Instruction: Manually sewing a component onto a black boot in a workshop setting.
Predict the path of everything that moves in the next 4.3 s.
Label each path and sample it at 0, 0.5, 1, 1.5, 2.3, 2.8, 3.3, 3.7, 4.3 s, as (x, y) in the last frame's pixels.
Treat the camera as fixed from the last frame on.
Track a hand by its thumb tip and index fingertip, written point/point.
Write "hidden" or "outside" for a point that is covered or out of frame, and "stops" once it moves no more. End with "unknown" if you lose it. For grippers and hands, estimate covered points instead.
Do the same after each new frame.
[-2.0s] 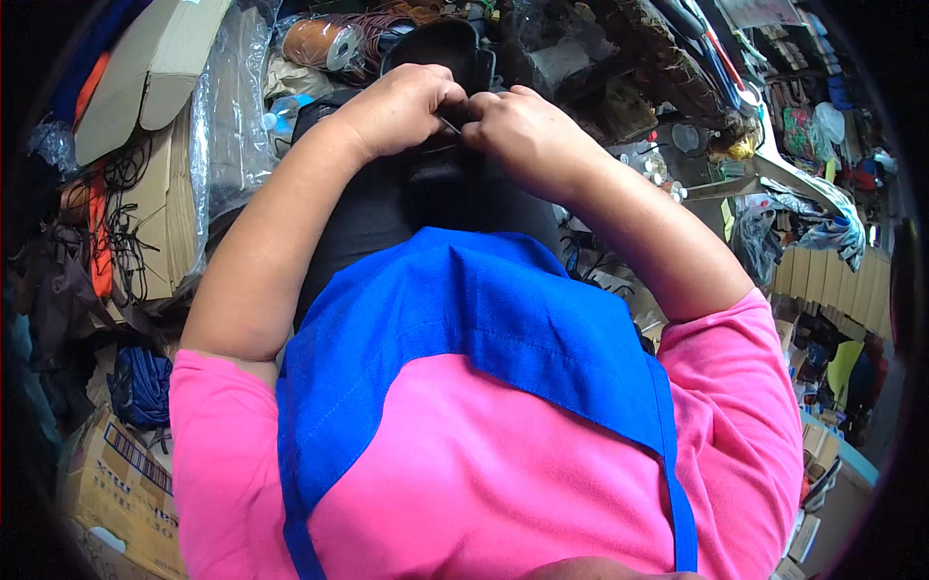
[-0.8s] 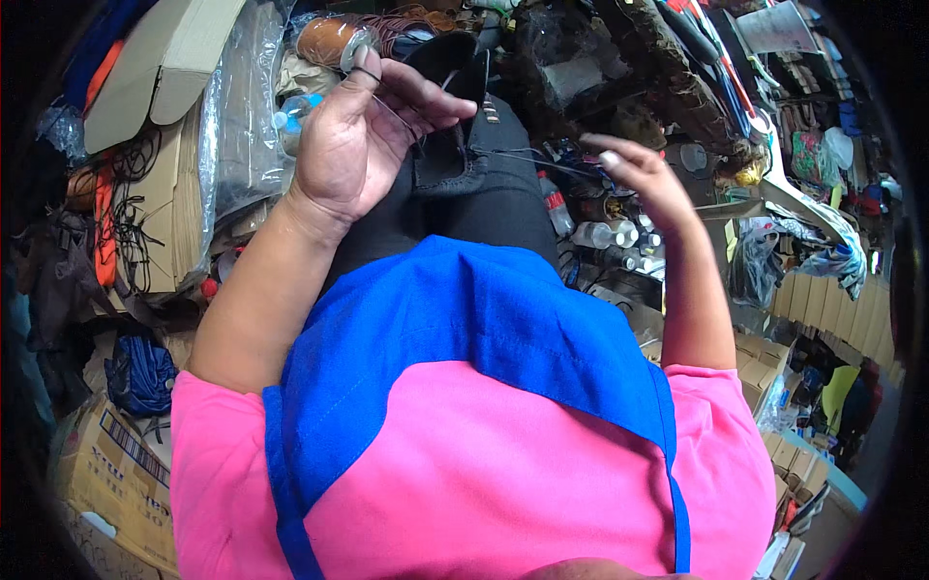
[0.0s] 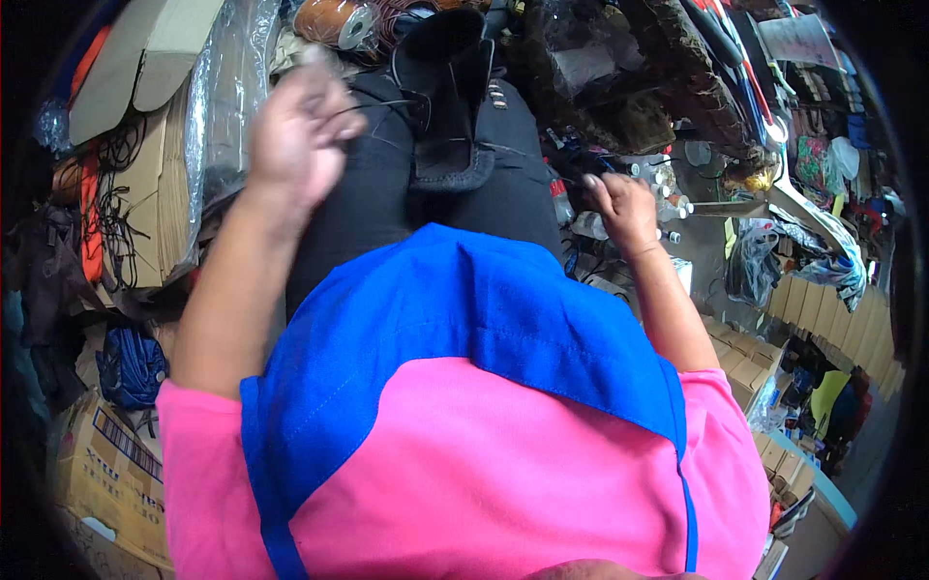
black leather boot: (447, 104) (447, 104) (447, 104) (471, 103) (469, 101) (469, 101) (455, 102) (459, 97) (464, 96)
black sewing thread: (389, 104) (451, 131) (371, 108) (472, 154) (463, 143) (470, 140) (438, 151) (462, 139) (502, 145)
steel sewing needle: hidden hidden hidden hidden hidden (497, 121) (470, 138) (442, 156) (474, 130)
left hand: (322, 55)/(313, 106) (275, 136)/(260, 83) (451, 184)/(477, 150) (456, 99)/(468, 76) (479, 116)/(489, 101) (476, 126)/(499, 105) (240, 45)/(258, 9) (413, 161)/(420, 151) (433, 136)/(454, 129)
right hand: (585, 181)/(601, 196) (642, 146)/(630, 152) (509, 155)/(534, 150) (552, 147)/(534, 132) (527, 126)/(514, 115) (538, 135)/(515, 122) (520, 144)/(499, 132) (523, 168)/(496, 136) (530, 131)/(504, 124)

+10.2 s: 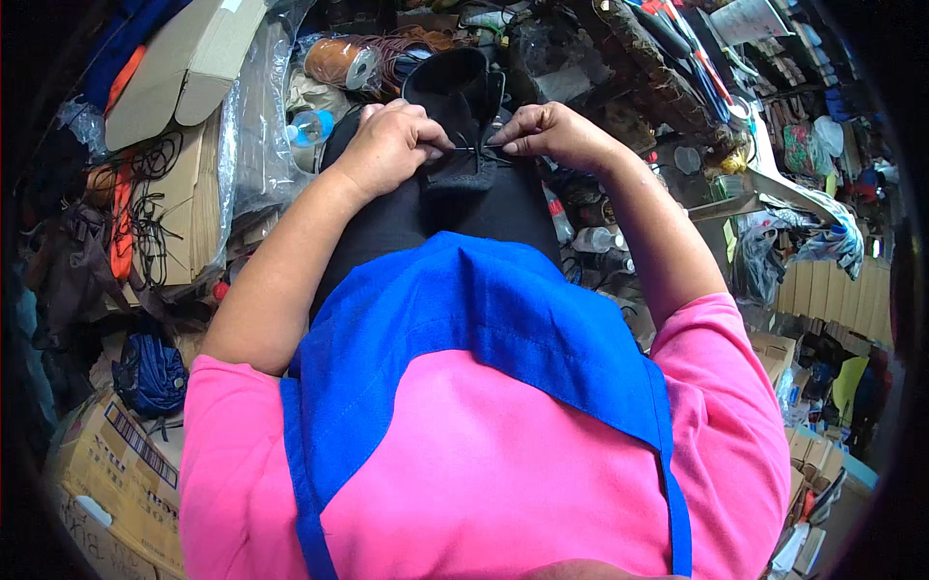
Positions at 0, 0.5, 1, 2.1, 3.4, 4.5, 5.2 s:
steel sewing needle: (463, 149) (451, 140) (466, 147) (463, 158) (466, 148) (468, 149) (489, 138)
left hand: (431, 154)/(440, 146) (421, 147)/(430, 135) (430, 155)/(446, 147) (440, 174)/(447, 163) (437, 164)/(448, 148) (457, 162)/(452, 147) (447, 151)/(448, 142)

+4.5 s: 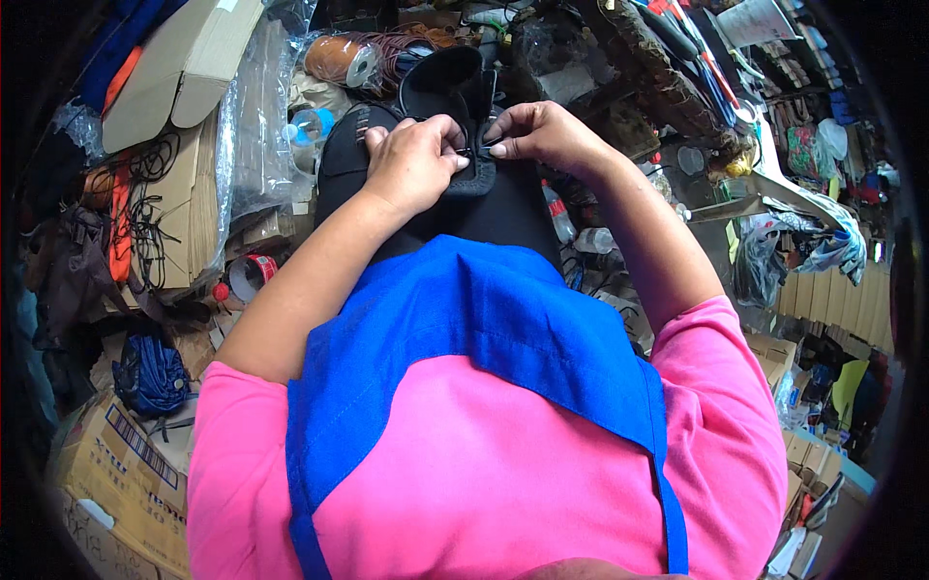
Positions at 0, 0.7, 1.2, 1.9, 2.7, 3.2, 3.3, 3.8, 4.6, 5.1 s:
black sewing thread: (485, 158) (490, 156) (502, 143) (412, 146) (441, 144) (495, 140) (495, 140) (488, 147) (466, 148) (460, 131)
steel sewing needle: (470, 151) (491, 140) (514, 137) hidden hidden (499, 133) (498, 135) (490, 139) (471, 143) (461, 125)
steel sewing needle: (483, 148) hidden hidden (339, 156) hidden hidden hidden hidden hidden hidden
left hand: (459, 164)/(454, 148) (449, 152)/(450, 143) (460, 153)/(457, 144) (328, 169)/(330, 162) (72, 228)/(78, 220) (473, 136)/(472, 105) (471, 139)/(469, 116) (476, 145)/(474, 135) (458, 155)/(475, 144) (456, 146)/(465, 125)
right hand: (494, 152)/(486, 142) (509, 153)/(512, 145) (539, 102)/(542, 83) (579, 117)/(577, 115) (681, 200)/(680, 194) (520, 131)/(511, 122) (521, 131)/(510, 123) (505, 148)/(501, 139) (502, 155)/(496, 155) (503, 153)/(494, 149)

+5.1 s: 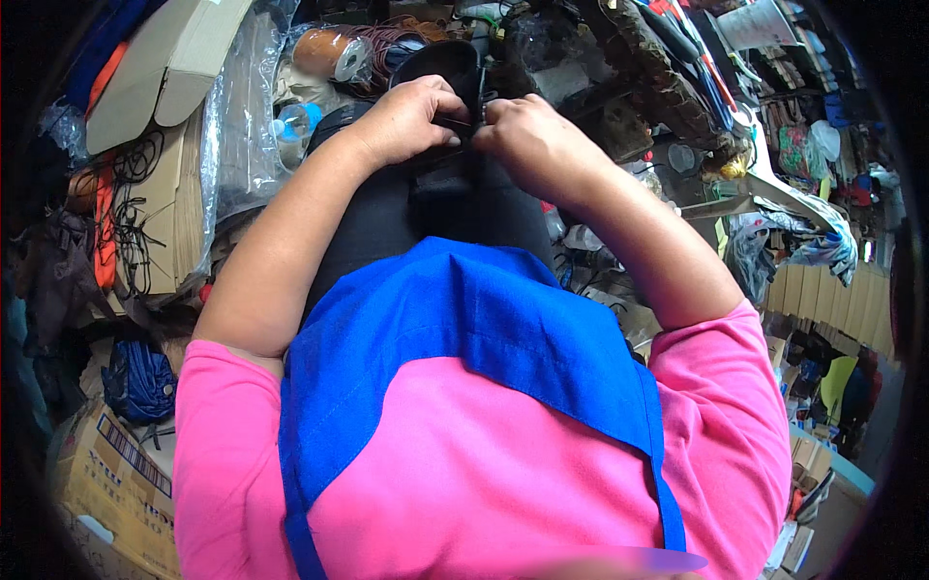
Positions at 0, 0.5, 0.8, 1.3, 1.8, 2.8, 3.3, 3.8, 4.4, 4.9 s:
black sewing thread: (453, 128) (444, 157) (459, 151) (453, 140) (436, 141) (493, 159) (497, 163) (477, 155) (497, 157) (490, 154)
left hand: (449, 143)/(458, 121) (415, 194)/(415, 150) (336, 187)/(328, 176) (408, 100)/(396, 117) (356, 58)/(349, 111) (474, 91)/(448, 85) (482, 119)/(478, 101) (475, 125)/(470, 110) (463, 138)/(469, 120) (467, 137)/(479, 125)
right hand: (498, 151)/(488, 147) (503, 138)/(495, 149) (526, 184)/(542, 183) (535, 83)/(521, 92) (538, 81)/(536, 122) (570, 122)/(549, 139) (560, 143)/(557, 130) (507, 178)/(522, 174) (527, 162)/(509, 144) (516, 159)/(503, 144)

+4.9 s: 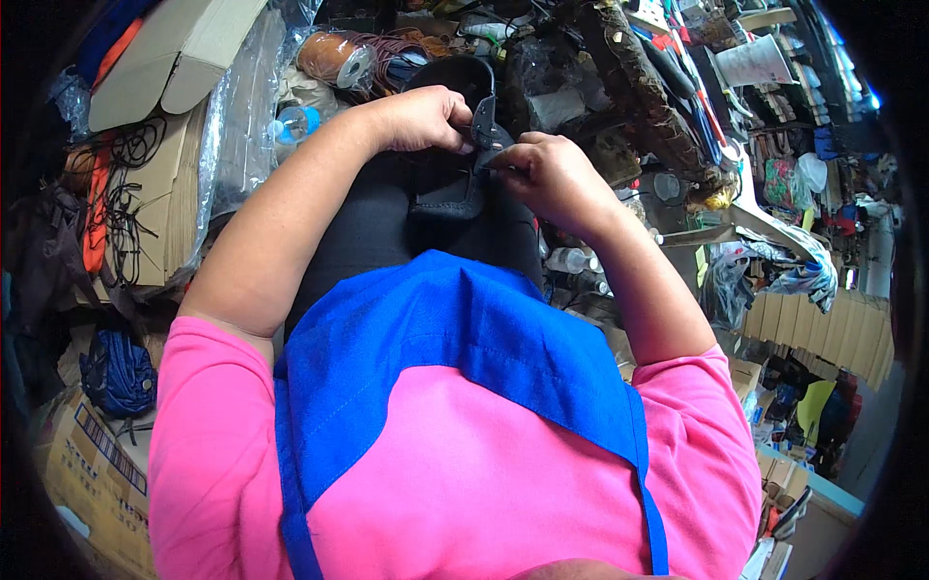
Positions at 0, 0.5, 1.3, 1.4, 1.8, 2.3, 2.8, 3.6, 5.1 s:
black sewing thread: (483, 174) (484, 176) (450, 166) (449, 167) (481, 178) (482, 179) (481, 179) (465, 169) (463, 168)
steel sewing needle: hidden hidden (430, 181) (426, 184) (455, 165) (455, 168) (453, 168) (448, 165) hidden
left hand: (462, 156)/(475, 145) (455, 163)/(472, 144) (394, 181)/(410, 171) (396, 180)/(409, 171) (423, 171)/(438, 163) (419, 171)/(437, 165) (420, 171)/(433, 164) (425, 183)/(434, 168) (448, 169)/(442, 159)
right hand: (509, 181)/(498, 166) (504, 171)/(493, 160) (496, 200)/(476, 176) (496, 199)/(476, 175) (506, 175)/(480, 164) (502, 168)/(480, 164) (499, 170)/(480, 165) (489, 183)/(474, 161) (474, 168)/(482, 163)

